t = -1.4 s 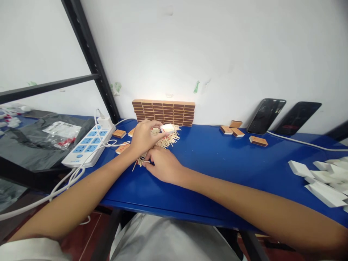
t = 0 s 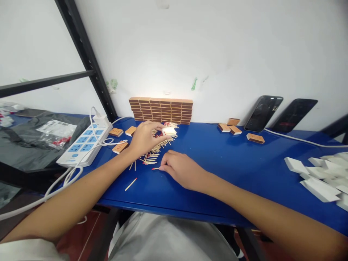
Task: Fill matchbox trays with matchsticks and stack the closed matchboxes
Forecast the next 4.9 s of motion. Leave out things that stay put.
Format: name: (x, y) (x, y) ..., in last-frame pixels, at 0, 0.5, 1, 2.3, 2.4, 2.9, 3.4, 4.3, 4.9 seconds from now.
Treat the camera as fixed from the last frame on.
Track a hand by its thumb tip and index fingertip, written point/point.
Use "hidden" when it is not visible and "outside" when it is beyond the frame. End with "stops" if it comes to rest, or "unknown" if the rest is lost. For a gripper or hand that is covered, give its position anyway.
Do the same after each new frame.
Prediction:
small bunch of matchsticks: (157, 169) (157, 167) (158, 167) (152, 164) (152, 164) (153, 166) (164, 159) (165, 158) (174, 136)
left hand: (171, 137)/(165, 130) (172, 139)/(166, 130) (172, 139)/(167, 131) (171, 139)/(165, 132) (171, 139)/(164, 131) (171, 139)/(165, 131) (171, 139)/(165, 133) (171, 141)/(167, 133) (174, 145)/(170, 134)
right hand: (162, 166)/(163, 169) (161, 166)/(163, 168) (164, 164)/(165, 167) (156, 164)/(158, 165) (156, 163)/(158, 165) (157, 163)/(160, 165) (171, 158)/(172, 160) (171, 154)/(171, 157) (179, 138)/(177, 140)

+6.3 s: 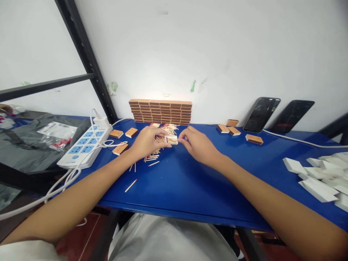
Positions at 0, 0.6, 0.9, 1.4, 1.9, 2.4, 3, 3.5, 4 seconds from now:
white matchbox tray: (172, 140) (168, 133) (168, 133) (170, 138) (173, 142) (168, 133) (168, 135) (173, 140) (168, 132)
red-tipped matchstick: (154, 164) (154, 164) (153, 164) (161, 157) (173, 141) hidden hidden hidden hidden
small bunch of matchsticks: hidden hidden hidden hidden hidden (154, 158) (167, 151) (173, 138) hidden
left hand: (172, 148)/(169, 137) (169, 138)/(164, 132) (171, 139)/(164, 131) (169, 143)/(166, 135) (175, 150)/(172, 140) (168, 138)/(163, 131) (168, 140)/(163, 132) (174, 148)/(171, 137) (169, 138)/(162, 130)
right hand: (181, 139)/(181, 141) (161, 157)/(161, 156) (155, 165)/(154, 162) (166, 155)/(167, 156) (176, 141)/(176, 143) (157, 158)/(159, 159) (172, 149)/(173, 151) (180, 138)/(179, 139) (163, 163)/(161, 163)

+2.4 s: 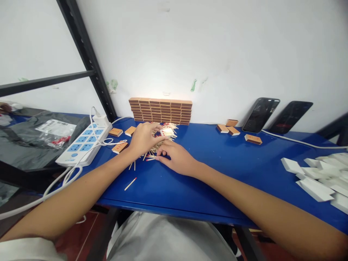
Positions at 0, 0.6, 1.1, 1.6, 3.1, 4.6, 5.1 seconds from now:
white matchbox tray: (167, 132) (167, 134) (173, 139) (167, 132) (169, 136) (170, 136) (160, 126)
red-tipped matchstick: (130, 183) (130, 183) (130, 183) (130, 183) (130, 183) (170, 133) hidden
small bunch of matchsticks: (153, 157) (166, 150) (173, 137) hidden hidden hidden hidden
red-tipped matchstick: hidden (158, 166) (158, 166) (159, 167) (169, 144) (170, 133) hidden
red-tipped matchstick: hidden (137, 188) (137, 188) (137, 188) (169, 144) (170, 133) hidden
left hand: (168, 137)/(162, 131) (168, 139)/(163, 132) (173, 148)/(170, 136) (168, 137)/(162, 129) (169, 142)/(164, 134) (170, 143)/(167, 135) (162, 130)/(157, 125)
right hand: (157, 158)/(159, 158) (172, 148)/(173, 150) (179, 137)/(179, 139) (162, 162)/(160, 163) (173, 143)/(174, 146) (175, 133)/(170, 135) (169, 144)/(160, 141)

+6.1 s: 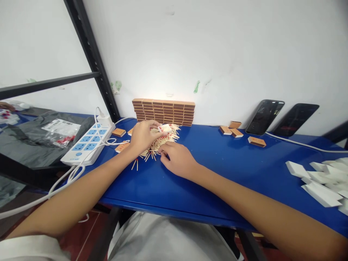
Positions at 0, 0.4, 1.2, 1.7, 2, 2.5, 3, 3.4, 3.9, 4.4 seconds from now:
white matchbox tray: (165, 128) (165, 128) (165, 129) (170, 134) (173, 140) (174, 140) (176, 141) (176, 142) (176, 140) (167, 128)
small bunch of matchsticks: hidden (163, 151) (155, 158) (177, 147) (180, 140) (180, 140) (175, 139) (176, 140) hidden hidden
left hand: (167, 134)/(161, 129) (168, 133)/(161, 128) (169, 134)/(161, 129) (172, 142)/(166, 134) (173, 146)/(170, 137) (174, 147)/(170, 137) (176, 148)/(172, 137) (177, 149)/(172, 138) (176, 147)/(172, 137) (169, 133)/(162, 129)
right hand: (164, 154)/(160, 155) (167, 151)/(163, 151) (159, 157)/(161, 160) (182, 144)/(184, 149) (185, 136)/(185, 141) (184, 138)/(187, 144) (180, 140)/(180, 141) (180, 140)/(180, 141) (181, 139)/(180, 137) (165, 148)/(167, 148)

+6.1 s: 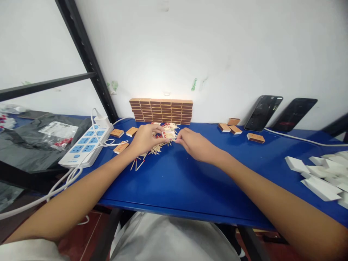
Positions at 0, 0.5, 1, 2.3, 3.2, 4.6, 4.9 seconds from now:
white matchbox tray: (169, 135) (172, 136) (165, 127) (164, 127) (170, 136) (164, 129) (168, 134)
red-tipped matchstick: hidden hidden hidden (169, 140) (175, 135) hidden hidden
red-tipped matchstick: hidden hidden hidden hidden hidden (170, 144) (176, 135)
left hand: (172, 141)/(165, 134) (174, 142)/(168, 135) (168, 133)/(160, 128) (167, 131)/(159, 127) (171, 142)/(166, 134) (167, 133)/(160, 129) (170, 140)/(165, 133)
right hand: (178, 140)/(179, 142) (180, 132)/(180, 135) (172, 144)/(174, 147) (169, 140)/(170, 141) (180, 134)/(181, 135) (174, 143)/(175, 146) (181, 134)/(181, 136)

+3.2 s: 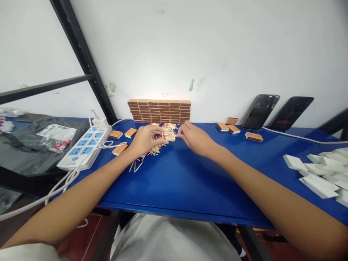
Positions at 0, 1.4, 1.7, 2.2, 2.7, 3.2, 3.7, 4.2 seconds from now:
white matchbox tray: (169, 136) (162, 130) (167, 134) (173, 141) (165, 131) (163, 129) (167, 138) (172, 140)
red-tipped matchstick: hidden (168, 145) (174, 136) (173, 138) hidden hidden hidden hidden
red-tipped matchstick: hidden hidden hidden hidden hidden (170, 141) (178, 138) (173, 136)
left hand: (170, 143)/(164, 134) (166, 133)/(158, 130) (169, 141)/(163, 134) (172, 147)/(170, 136) (168, 136)/(161, 130) (166, 133)/(159, 129) (169, 143)/(164, 136) (173, 147)/(169, 137)
right hand: (179, 134)/(179, 135) (173, 144)/(174, 146) (179, 134)/(180, 136) (176, 137)/(178, 138) (178, 133)/(178, 135) (174, 141)/(175, 144) (182, 139)/(184, 142) (178, 134)/(178, 135)

